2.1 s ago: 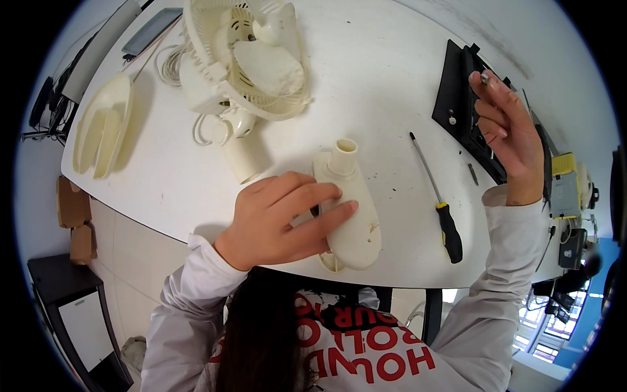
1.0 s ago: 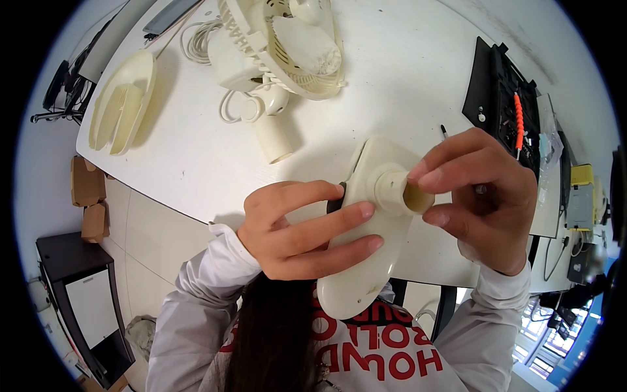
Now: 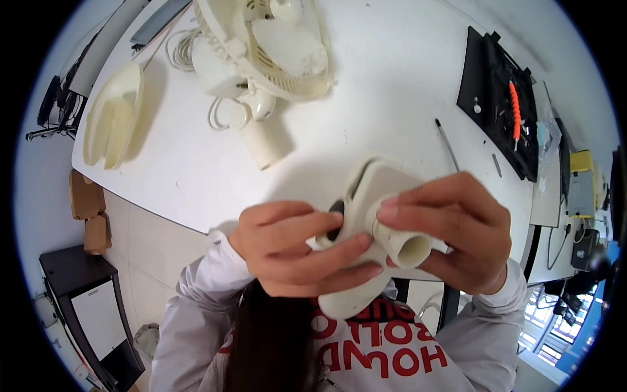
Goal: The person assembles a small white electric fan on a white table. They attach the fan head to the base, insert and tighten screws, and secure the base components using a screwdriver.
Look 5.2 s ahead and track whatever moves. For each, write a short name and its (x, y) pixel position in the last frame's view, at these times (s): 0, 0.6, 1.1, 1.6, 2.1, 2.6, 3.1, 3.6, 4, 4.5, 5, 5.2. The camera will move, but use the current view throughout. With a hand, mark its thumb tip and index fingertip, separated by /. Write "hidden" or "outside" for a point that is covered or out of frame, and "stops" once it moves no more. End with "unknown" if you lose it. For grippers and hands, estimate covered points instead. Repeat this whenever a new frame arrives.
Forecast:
cream plastic fan clamp base: (368, 227) (367, 264) (359, 289) (361, 289) (362, 291) (370, 296) (376, 272) (364, 198) (341, 179) (338, 308) (358, 321) (359, 316)
silver screw: hidden hidden hidden hidden hidden (418, 262) hidden hidden hidden (401, 267) (395, 246) (391, 241)
left hand: (346, 239)/(367, 264) (349, 246)/(370, 257) (347, 308)/(352, 310) (346, 304)/(348, 308) (348, 275)/(371, 292) (352, 293)/(382, 250) (354, 274)/(367, 220) (348, 225)/(354, 173) (317, 188)/(361, 161) (300, 305)/(384, 225) (327, 328)/(392, 264) (337, 326)/(392, 257)
right hand: (387, 248)/(384, 208) (380, 249)/(367, 197) (377, 301)/(364, 275) (367, 311)/(366, 290) (369, 296)/(371, 262) (381, 268)/(386, 228) (464, 238)/(447, 214) (439, 216)/(424, 199) (439, 210)/(438, 178) (410, 266)/(418, 208) (406, 253)/(389, 184) (404, 247)/(375, 193)

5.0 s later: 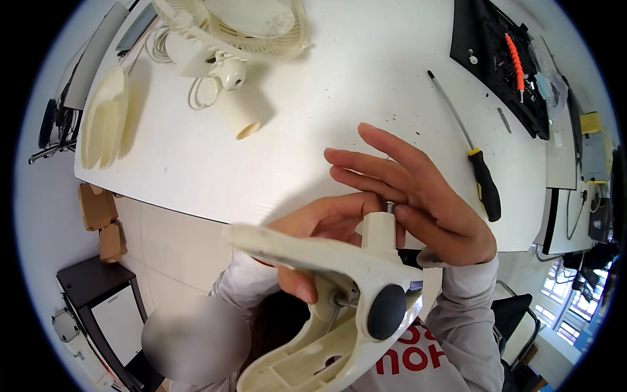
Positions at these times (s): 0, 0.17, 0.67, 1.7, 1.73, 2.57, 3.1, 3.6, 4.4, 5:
cream plastic fan clamp base: (348, 299) (350, 294) (349, 282) (299, 305) (299, 305) (274, 301) (291, 293) (301, 289) (293, 258) (288, 268)
black and yellow screwdriver: (471, 147) (471, 147) (471, 147) (471, 147) (471, 147) (479, 206) (479, 207) (483, 204) (488, 183) (485, 182)
silver screw: (390, 207) (384, 201) (377, 188) (362, 216) (358, 217) (319, 200) (326, 194) (328, 194) (349, 165) (334, 172)
left hand: (301, 308)/(391, 230) (314, 305)/(391, 223) (303, 282)/(375, 215) (316, 275)/(355, 254) (291, 291)/(347, 260) (283, 299)/(304, 236) (283, 304)/(318, 225) (303, 285)/(318, 224) (263, 248)/(318, 185) (317, 219)/(308, 203)
right hand: (406, 216)/(370, 132) (403, 209)/(356, 145) (395, 206)/(382, 161) (386, 239)/(380, 206) (400, 227)/(397, 191) (512, 211)/(515, 185) (524, 216)/(523, 192) (530, 197)/(535, 194) (545, 205)/(540, 180) (535, 204)/(533, 178)

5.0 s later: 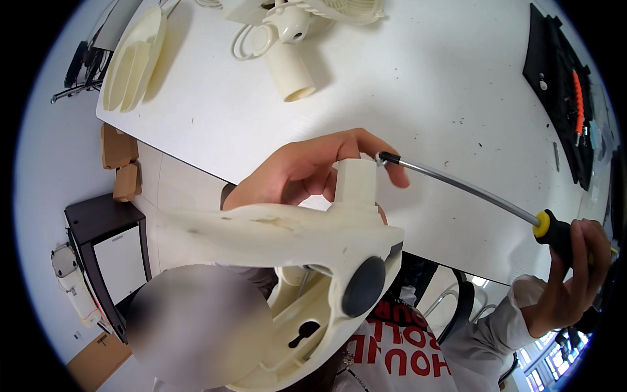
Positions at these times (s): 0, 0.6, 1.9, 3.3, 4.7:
cream plastic fan clamp base: (318, 269) (324, 283) (345, 290) (267, 176) (228, 260)
black and yellow screwdriver: (527, 217) (522, 231) hidden (544, 198) (490, 167)
silver screw: (379, 159) (377, 180) (386, 185) hidden hidden
left hand: (370, 225)/(355, 195) (341, 285)/(363, 217) (348, 298)/(371, 226) (268, 122)/(355, 88) (222, 221)/(273, 204)

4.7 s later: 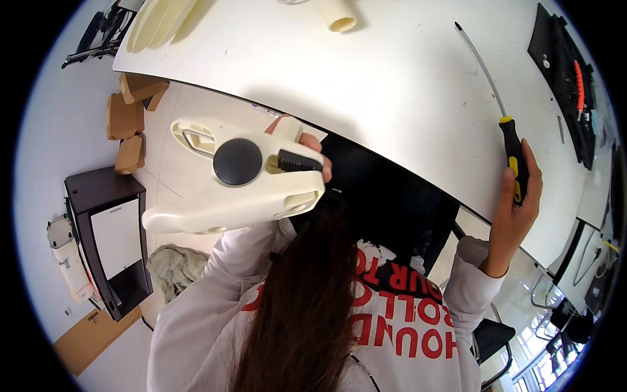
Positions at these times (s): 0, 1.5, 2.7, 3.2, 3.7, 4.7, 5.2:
cream plastic fan clamp base: (245, 181) (259, 91) outside (298, 21) (302, 15) (323, 10) (330, 15)
black and yellow screwdriver: (504, 115) (502, 121) (502, 121) (488, 147) (477, 152) (477, 162) (482, 176)
silver screw: hidden (423, 158) (411, 59) (396, 61) (395, 59) (394, 79) hidden
left hand: (246, 138)/(304, 123) (251, 85)/(326, 38) (280, 1)/outside (319, 6)/(350, 13) (308, 6)/(351, 12) (333, 10)/(359, 20) (336, 17)/(358, 28)
right hand: (513, 166)/(522, 145) (420, 172)/(436, 161) (508, 163)/(527, 140) (501, 190)/(520, 171) (495, 193)/(511, 171) (500, 200)/(515, 184) (509, 211)/(520, 204)

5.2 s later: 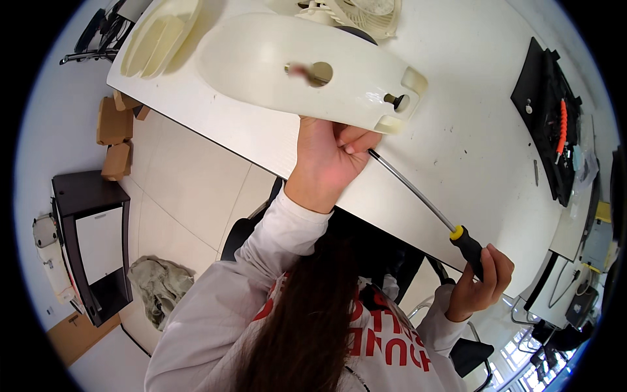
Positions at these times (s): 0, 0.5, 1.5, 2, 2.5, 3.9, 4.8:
cream plastic fan clamp base: (315, 73) (315, 75) (312, 68) (299, 81) (301, 99) (267, 155) (334, 213)
black and yellow screwdriver: (448, 223) (443, 225) (448, 239) (482, 251) (476, 251) (497, 283) (507, 287)
silver screw: hidden hidden (364, 138) (412, 122) (403, 117) hidden hidden
left hand: (322, 76)/(341, 90) (311, 72)/(348, 85) (301, 67)/(360, 68) (299, 77)/(343, 66) (303, 96)/(342, 80) (260, 146)/(307, 108) (280, 213)/(318, 125)
right hand: (474, 252)/(482, 250) (464, 257)/(479, 252) (450, 286)/(486, 276) (470, 318)/(510, 295) (465, 317)/(506, 294) (492, 344)/(535, 322) (517, 354)/(552, 330)

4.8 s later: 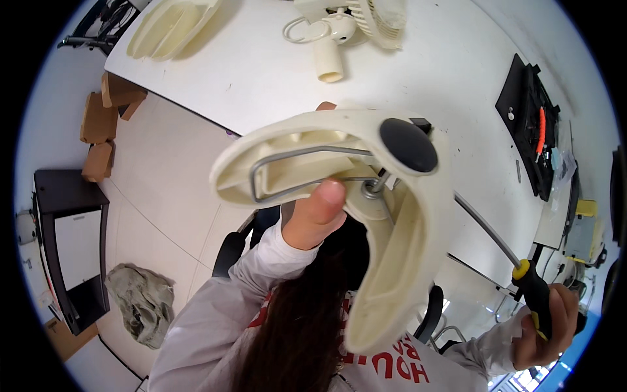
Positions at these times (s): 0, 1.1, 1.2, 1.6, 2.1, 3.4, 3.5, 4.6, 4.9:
cream plastic fan clamp base: (367, 191) (416, 187) (417, 190) (414, 191) (431, 197) (462, 223) (465, 226) (450, 232) (444, 241)
black and yellow screwdriver: (511, 256) (525, 231) (519, 230) hidden hidden hidden hidden (496, 270) (494, 285)
left hand: (325, 185)/(347, 115) (388, 191)/(377, 121) (391, 193)/(380, 122) (403, 209)/(375, 137) (410, 203)/(395, 128) (436, 256)/(410, 174) (437, 260)/(410, 175) (428, 231)/(419, 199) (425, 235)/(419, 200)
right hand: (528, 319)/(556, 290) (524, 262)/(532, 242) (521, 261)/(527, 237) (511, 264)/(510, 235) (503, 268)/(505, 237) (531, 272)/(540, 236) (531, 272)/(540, 237) (508, 261)/(515, 237) (505, 260)/(513, 238)

